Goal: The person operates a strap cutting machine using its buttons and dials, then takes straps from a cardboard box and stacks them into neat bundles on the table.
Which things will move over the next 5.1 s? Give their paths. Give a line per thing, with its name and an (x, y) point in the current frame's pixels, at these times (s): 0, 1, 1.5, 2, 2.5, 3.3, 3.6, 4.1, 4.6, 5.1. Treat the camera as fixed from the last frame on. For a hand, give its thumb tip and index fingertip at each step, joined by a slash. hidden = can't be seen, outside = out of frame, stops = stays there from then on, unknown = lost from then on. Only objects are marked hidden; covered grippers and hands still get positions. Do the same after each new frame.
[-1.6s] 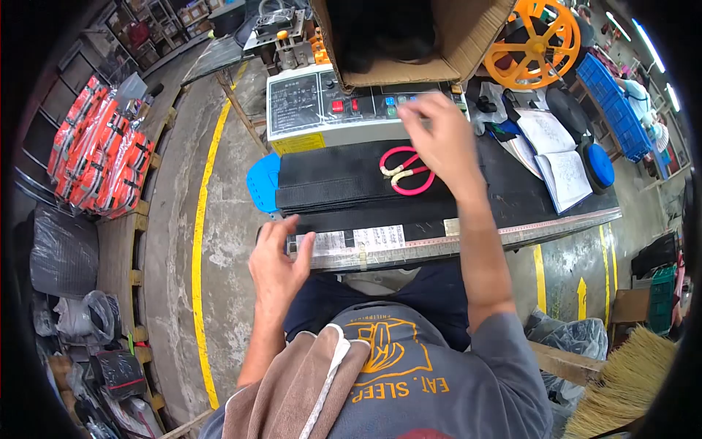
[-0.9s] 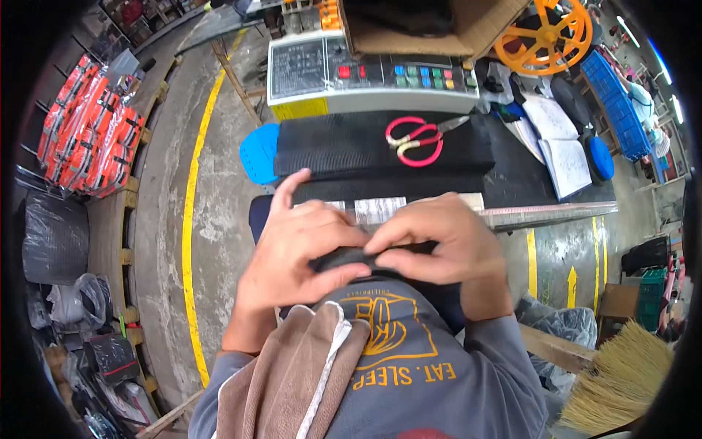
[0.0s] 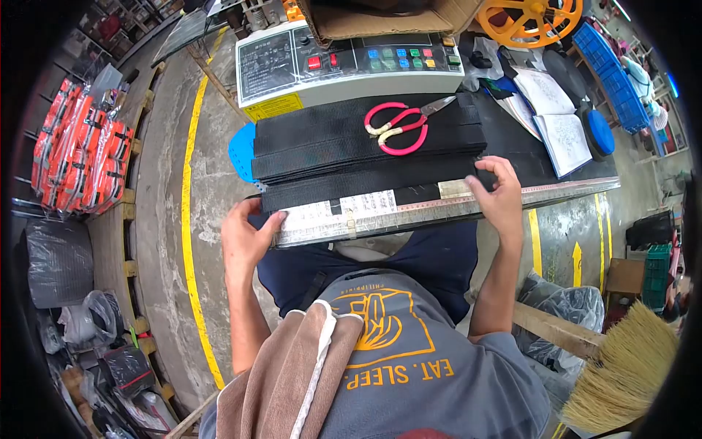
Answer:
black webbing strap: hidden outside (374, 253) (372, 180) stops
pair of black webbing straps: hidden hidden hidden hidden hidden hidden outside (441, 20) (381, 219) (375, 211)
left hand: (278, 215)/(260, 203) outside (308, 287)/(299, 254) (273, 198)/(262, 196) (283, 207)/(267, 198) (279, 218)/(269, 206) (267, 218)/(256, 205) (280, 212)/(271, 194) (355, 235)/(349, 219) (297, 232)/(288, 218)
right hand: (476, 176)/(481, 168) outside (451, 249)/(446, 236) (471, 165)/(482, 164) (470, 178)/(476, 169) outside outside outside (413, 217)/(405, 196) (475, 205)/(472, 196)

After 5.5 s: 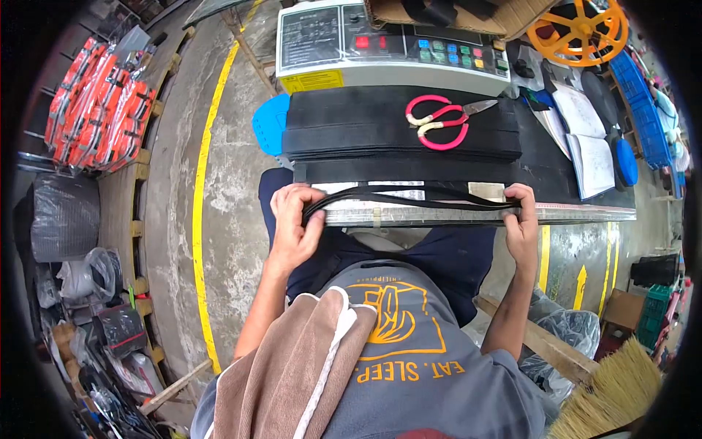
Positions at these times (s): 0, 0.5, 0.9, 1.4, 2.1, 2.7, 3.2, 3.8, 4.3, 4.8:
pair of black webbing straps: (408, 199) (405, 173) (408, 171) (407, 169) (400, 170) (400, 170) (400, 170) (400, 170) hidden hidden
black webbing strap: hidden hidden hidden hidden hidden hidden hidden (381, 242) (407, 168) (406, 169)
left hand: (323, 213)/(319, 196) (302, 178)/(277, 160) (311, 189)/(288, 173) (311, 188)/(289, 177) (313, 191)/(295, 167) (335, 164)/(280, 126) (331, 168)/(279, 121) (341, 256)/(329, 238) (304, 176)/(287, 167) (312, 190)/(289, 173)
right hand: (505, 211)/(508, 195) (506, 176)/(517, 172) (507, 190)/(520, 171) (504, 185)/(510, 176) (469, 157)/(471, 146) (458, 148)/(459, 138) (450, 40)/(451, 6) (421, 263)/(434, 243) (505, 168)/(513, 167) (505, 186)/(510, 179)

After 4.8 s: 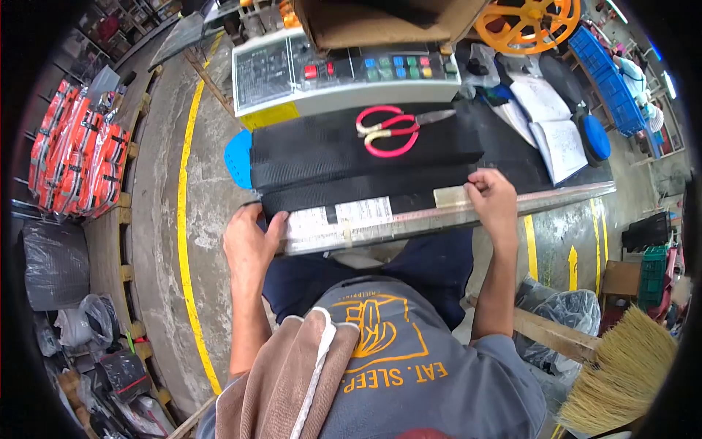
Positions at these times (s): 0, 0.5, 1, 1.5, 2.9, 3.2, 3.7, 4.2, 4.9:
black webbing strap: hidden hidden hidden (437, 208) (364, 188) (364, 188) (364, 188) (364, 188) hidden
black webbing strap: hidden hidden hidden hidden hidden hidden hidden (408, 231) (370, 189)
left hand: (283, 221)/(259, 208) (273, 218)/(255, 204) (270, 223)/(238, 190) (338, 254)/(332, 233) (272, 212)/(254, 209) (312, 219)/(303, 222) (306, 220)/(299, 223) (344, 252)/(340, 235) (282, 221)/(259, 207)
right hand: (470, 187)/(474, 180) (462, 61)/(459, 51) (412, 18)/(396, 0) (568, 175)/(578, 162) (469, 150)/(477, 131) outside outside (479, 212)/(481, 201) (467, 190)/(477, 175)

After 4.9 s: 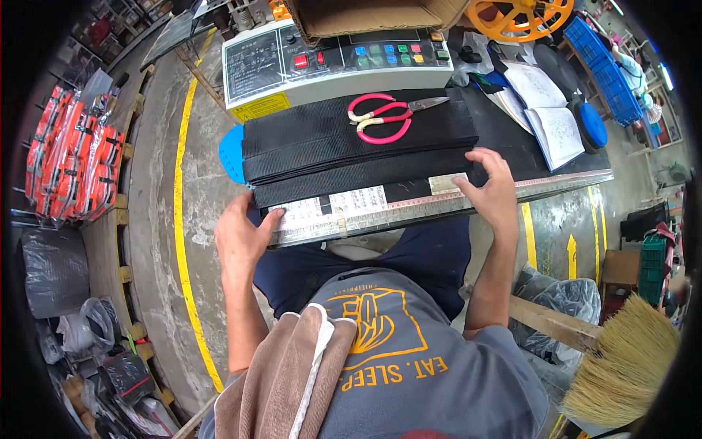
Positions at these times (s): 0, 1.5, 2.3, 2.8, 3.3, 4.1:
black webbing strap: hidden (322, 186) (365, 179) (361, 177) (351, 179) (351, 179)
left hand: (276, 212)/(253, 200) (328, 288)/(324, 231) (270, 206)/(242, 199) (271, 210)/(256, 207) (287, 219)/(271, 238) (321, 288)/(304, 256)
right hand: (463, 176)/(472, 161) (343, 273)/(330, 267) (468, 161)/(481, 154) (461, 174)/(468, 166) outside (440, 238)/(437, 227)

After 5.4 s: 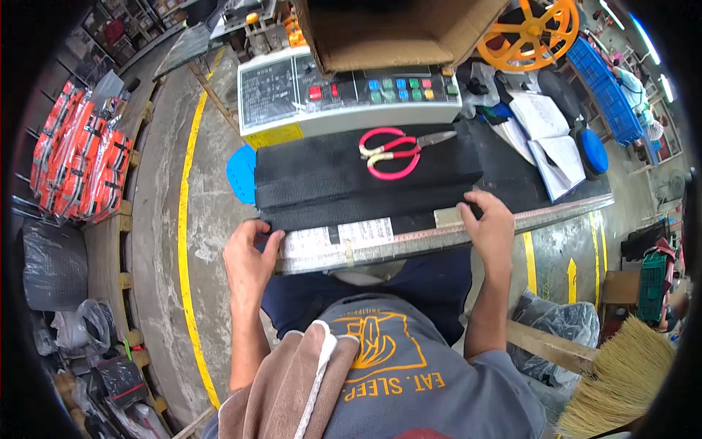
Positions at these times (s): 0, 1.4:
left hand: (278, 237)/(264, 232) (283, 253)/(261, 229)
right hand: (465, 206)/(471, 196) (368, 21)/outside

